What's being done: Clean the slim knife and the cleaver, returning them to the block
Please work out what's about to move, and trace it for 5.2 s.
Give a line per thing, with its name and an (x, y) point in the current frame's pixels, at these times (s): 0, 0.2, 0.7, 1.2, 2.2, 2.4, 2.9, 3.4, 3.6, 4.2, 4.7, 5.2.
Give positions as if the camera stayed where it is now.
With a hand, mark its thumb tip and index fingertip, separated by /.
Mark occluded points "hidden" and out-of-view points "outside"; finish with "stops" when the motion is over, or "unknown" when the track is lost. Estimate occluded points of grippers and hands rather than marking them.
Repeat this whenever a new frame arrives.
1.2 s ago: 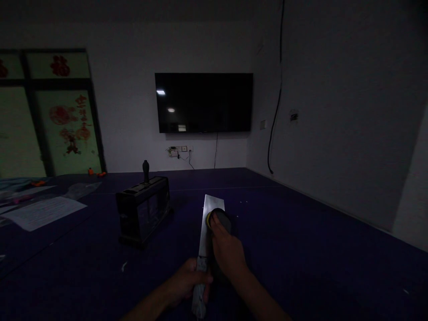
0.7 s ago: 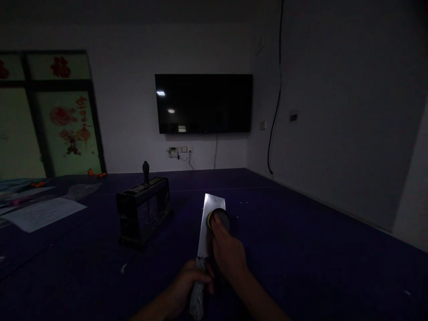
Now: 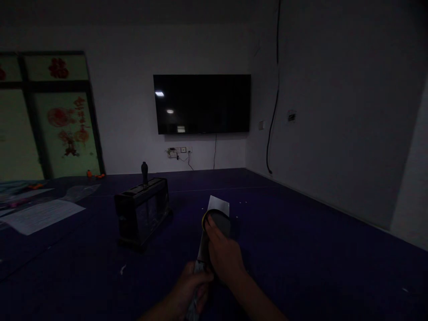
steel cleaver with pale handle: (205, 247) (205, 247) (204, 244) (203, 244) (210, 249) (211, 249) (209, 250) (208, 248) (208, 248) (211, 251) (214, 255) (214, 255)
grey and yellow cleaning cloth: (218, 230) (218, 230) (222, 230) (227, 232) (227, 227) (228, 227) (230, 227) (233, 228) (233, 228) (231, 236) (236, 228) (236, 228)
left hand: (213, 273)/(211, 280) (210, 263)/(210, 280) (207, 260)/(207, 282) (207, 264)/(201, 281) (214, 279)/(210, 285) (215, 278)/(209, 287) (213, 278)/(208, 284) (210, 275)/(207, 281) (210, 274)/(207, 282) (211, 278)/(206, 286) (215, 287)/(209, 293) (213, 286)/(209, 292)
right hand: (215, 242)/(204, 223) (216, 240)/(204, 221) (220, 237)/(211, 220) (224, 236)/(216, 219) (221, 233)/(212, 214) (221, 233)/(213, 215) (226, 229)/(219, 213) (229, 228)/(223, 213) (229, 228)/(225, 212) (234, 225)/(232, 210) (232, 226)/(226, 207) (232, 225)/(226, 208)

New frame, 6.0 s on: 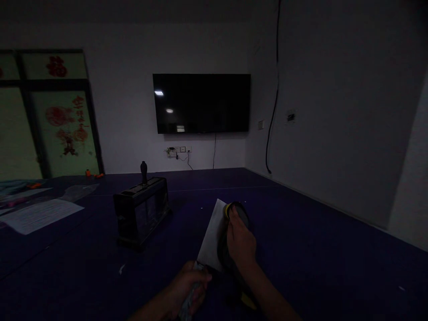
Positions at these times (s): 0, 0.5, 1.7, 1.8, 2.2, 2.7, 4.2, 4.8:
steel cleaver with pale handle: (211, 250) (208, 249) (184, 238) (185, 236) (186, 230) (187, 231) (190, 232) (190, 232)
grey and yellow cleaning cloth: (235, 231) (236, 231) (218, 244) stops
left hand: (210, 276)/(205, 287) (209, 273)/(204, 283) (190, 245)/(186, 257) (191, 245)/(187, 258) (191, 245)/(182, 265) (189, 245)/(182, 260) (193, 249)/(188, 259) (193, 249)/(189, 258)
right hand: (233, 225)/(228, 207) (232, 224)/(228, 209) (208, 256)/(192, 241) (209, 257)/(192, 242) (208, 257)/(193, 239) (211, 257)/(193, 240) (216, 251)/(200, 234) (213, 253)/(197, 236)

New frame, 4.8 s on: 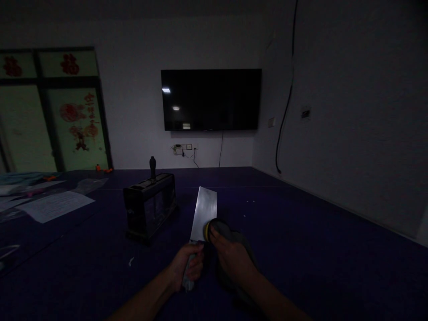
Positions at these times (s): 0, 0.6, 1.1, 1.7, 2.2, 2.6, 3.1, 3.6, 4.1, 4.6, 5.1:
grey and yellow cleaning cloth: (229, 243) (226, 242) (227, 242) (231, 240) (227, 242) (226, 242) (230, 240) (231, 240) (225, 241) (231, 239) (236, 238)
left hand: (203, 247)/(199, 255) (205, 247)/(198, 259) (204, 246)/(200, 257) (206, 247)/(199, 259) (207, 250)/(199, 262) (206, 249)/(197, 262) (206, 250)/(198, 261) (207, 252)/(202, 259) (210, 256)/(203, 257) (210, 258)/(200, 256) (211, 262)/(201, 258)
right hand: (223, 251)/(206, 234) (220, 254)/(202, 237) (221, 252)/(204, 234) (227, 247)/(213, 229) (218, 255)/(201, 237) (218, 255)/(200, 238) (225, 249)/(209, 231) (223, 250)/(207, 232) (215, 257)/(197, 239) (226, 248)/(209, 230) (228, 246)/(212, 229)

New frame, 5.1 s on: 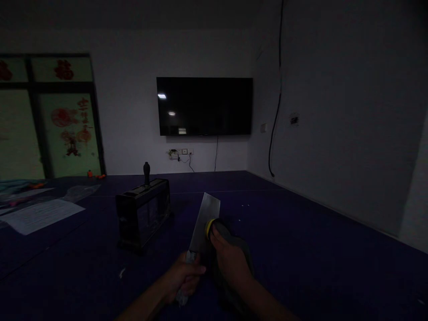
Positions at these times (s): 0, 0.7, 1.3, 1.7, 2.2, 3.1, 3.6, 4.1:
grey and yellow cleaning cloth: (230, 243) (219, 246) (226, 245) (230, 244) (222, 245) (228, 242) (230, 243) (227, 242)
left hand: (205, 270)/(195, 266) (205, 274)/(197, 265) (203, 274)/(196, 265) (203, 274)/(195, 265) (205, 274)/(197, 266) (200, 276)/(196, 266) (201, 277)/(196, 265) (202, 280)/(198, 268)
right hand: (222, 253)/(207, 235) (212, 263)/(192, 242) (224, 251)/(209, 234) (226, 247)/(213, 230) (214, 261)/(197, 239) (224, 251)/(208, 232) (230, 245)/(218, 228) (221, 251)/(206, 233)

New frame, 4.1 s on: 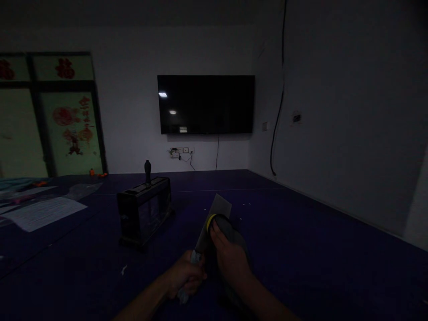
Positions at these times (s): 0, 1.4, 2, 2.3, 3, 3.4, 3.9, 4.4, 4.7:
grey and yellow cleaning cloth: (229, 240) (231, 237) (232, 237) (238, 237) (233, 238) (228, 238) (234, 236) (242, 239) (242, 238)
right hand: (223, 249)/(207, 231) (227, 246)/(213, 226) (229, 244)/(216, 225) (234, 239)/(223, 221) (230, 243)/(216, 225) (223, 250)/(205, 231) (231, 240)/(217, 224) (242, 231)/(232, 215) (240, 232)/(230, 216)

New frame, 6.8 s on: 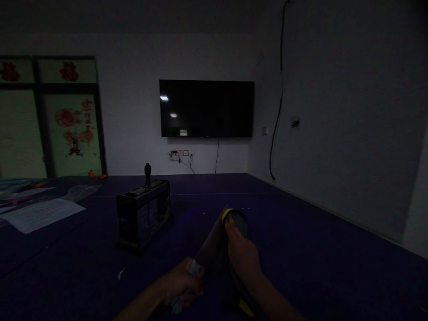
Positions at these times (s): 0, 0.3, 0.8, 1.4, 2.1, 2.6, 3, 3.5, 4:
steel cleaver with pale handle: (213, 251) (211, 251) (213, 252) (214, 254) (211, 251) (208, 249) (201, 242) (190, 235) (198, 229)
grey and yellow cleaning cloth: (237, 237) (232, 237) (239, 238) (239, 236) (241, 241) (241, 240) (233, 240) (220, 248) (217, 267)
left hand: (202, 296)/(199, 278) (204, 296)/(198, 279) (204, 297)/(197, 281) (204, 300)/(199, 281) (202, 296)/(197, 280) (201, 292)/(196, 278) (198, 282)/(193, 272) (195, 264)/(189, 261) (198, 259)/(194, 257)
right hand: (236, 239)/(223, 222) (230, 245)/(214, 225) (239, 235)/(229, 219) (238, 236)/(226, 219) (241, 237)/(232, 221) (240, 238)/(230, 222) (233, 249)/(217, 230) (216, 267)/(196, 253) (211, 256)/(204, 252)

